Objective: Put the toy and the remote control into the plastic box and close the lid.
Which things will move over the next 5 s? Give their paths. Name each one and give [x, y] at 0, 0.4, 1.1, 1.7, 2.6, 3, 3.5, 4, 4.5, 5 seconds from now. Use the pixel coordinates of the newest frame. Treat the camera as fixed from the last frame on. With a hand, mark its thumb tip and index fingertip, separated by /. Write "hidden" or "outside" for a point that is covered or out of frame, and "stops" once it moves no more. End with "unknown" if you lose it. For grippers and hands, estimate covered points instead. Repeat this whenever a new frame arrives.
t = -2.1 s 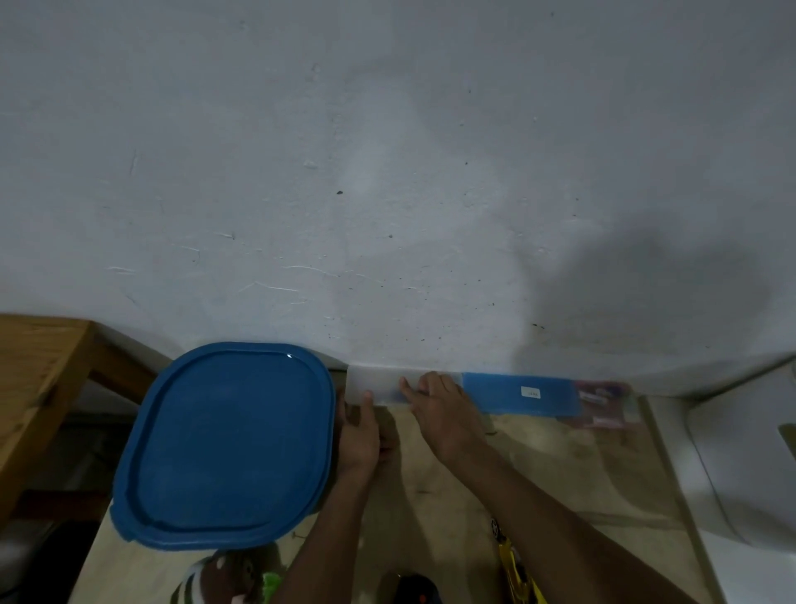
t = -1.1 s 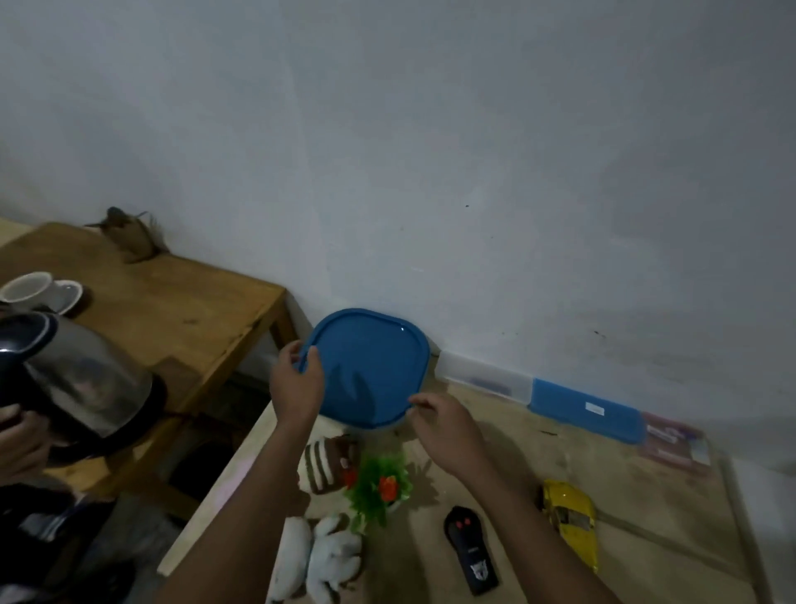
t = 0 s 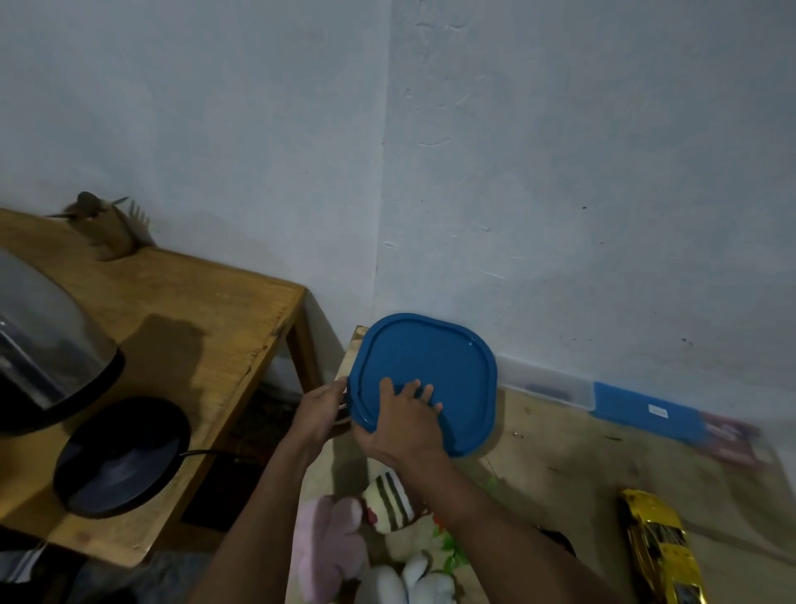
blue plastic lid: [423, 384] [448, 335] [557, 420] [561, 434] stops
brown striped plush toy: [393, 501] [393, 501] [393, 501] [393, 501] [396, 487] [398, 484] [385, 476] [362, 417] [403, 340] [408, 368]
pink plush toy: [327, 543] [327, 543] [327, 543] [327, 543] [301, 545] [301, 542] [297, 544] [323, 539] [364, 416] [405, 421]
white plush rabbit: [404, 587] [404, 587] [404, 587] [404, 587] [404, 587] [378, 598] [394, 564] [467, 419] [451, 346] [448, 356]
small artificial plant with orange flowers: [450, 542] [450, 542] [450, 542] [450, 542] outside outside outside [497, 471] [457, 372] [431, 397]
left hand: [343, 376]/[358, 382] [350, 378]/[352, 374] [353, 382]/[344, 378] [381, 541]/[338, 472] [410, 511]/[361, 460] [409, 511]/[377, 473] [399, 507]/[376, 482] [369, 448]/[367, 445] [431, 350]/[407, 356] [365, 357]/[366, 349]
right hand: [358, 421]/[388, 380] [445, 359]/[442, 337] [505, 475]/[512, 448] [448, 569]/[513, 527] outside outside/[396, 573] outside/[410, 550] [460, 502]/[463, 486] [437, 399]/[448, 377] [414, 421]/[438, 391]

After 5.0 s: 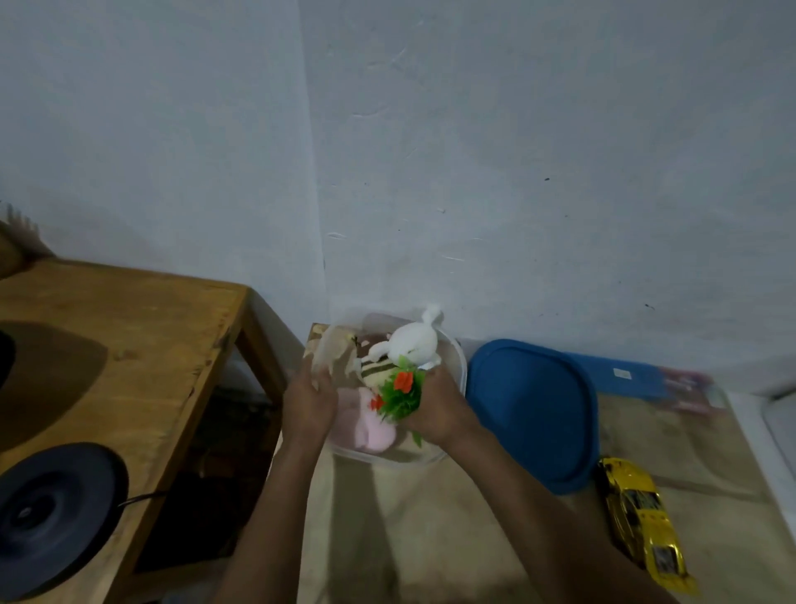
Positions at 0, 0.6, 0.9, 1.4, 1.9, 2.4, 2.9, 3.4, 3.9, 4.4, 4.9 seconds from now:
white plush rabbit: [413, 346] [415, 350] [407, 346] [416, 367] stops
small artificial plant with orange flowers: [399, 392] [410, 409] [413, 415] stops
black remote control: hidden hidden hidden hidden [539, 540] [546, 495] [473, 348] [385, 328] [380, 336] [394, 338] [394, 338]
left hand: [323, 363]/[323, 352] [318, 372]/[319, 359] [318, 372]/[320, 359] [318, 374]/[318, 358] [323, 372]/[325, 358] [323, 364]/[327, 359] [372, 361]/[386, 351] [372, 382]/[347, 373] [375, 386]/[337, 373] [333, 356]/[332, 355] [330, 363]/[338, 375]
right hand: [384, 424]/[406, 386] [422, 386]/[420, 362] [399, 365]/[406, 337] [443, 350]/[438, 341] [513, 538]/[540, 488] [514, 503]/[536, 468] [465, 356]/[470, 315] [393, 335]/[392, 321] [396, 338]/[387, 333] [528, 388]/[547, 364] [582, 388]/[600, 371]

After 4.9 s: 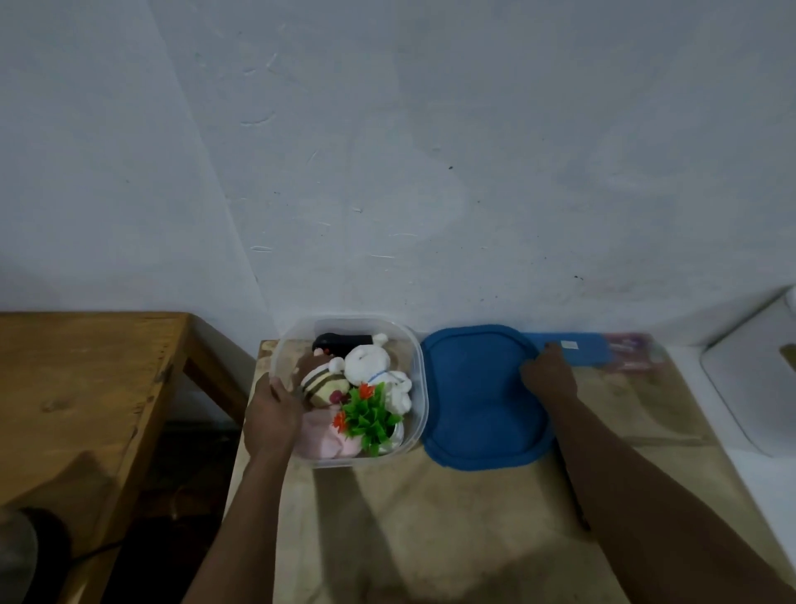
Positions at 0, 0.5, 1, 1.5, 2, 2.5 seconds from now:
blue plastic lid: [486, 397] [495, 326] [350, 386] stops
left hand: [275, 379]/[287, 390] [275, 372]/[286, 372] [278, 371]/[280, 362] [276, 374]/[272, 355] [279, 376]/[268, 341] [282, 369]/[268, 337]
right hand: [530, 364]/[546, 346] [568, 273]/[584, 241] [406, 338]/[401, 339] [408, 342]/[409, 328] [401, 347]/[407, 320] [401, 348]/[408, 325]

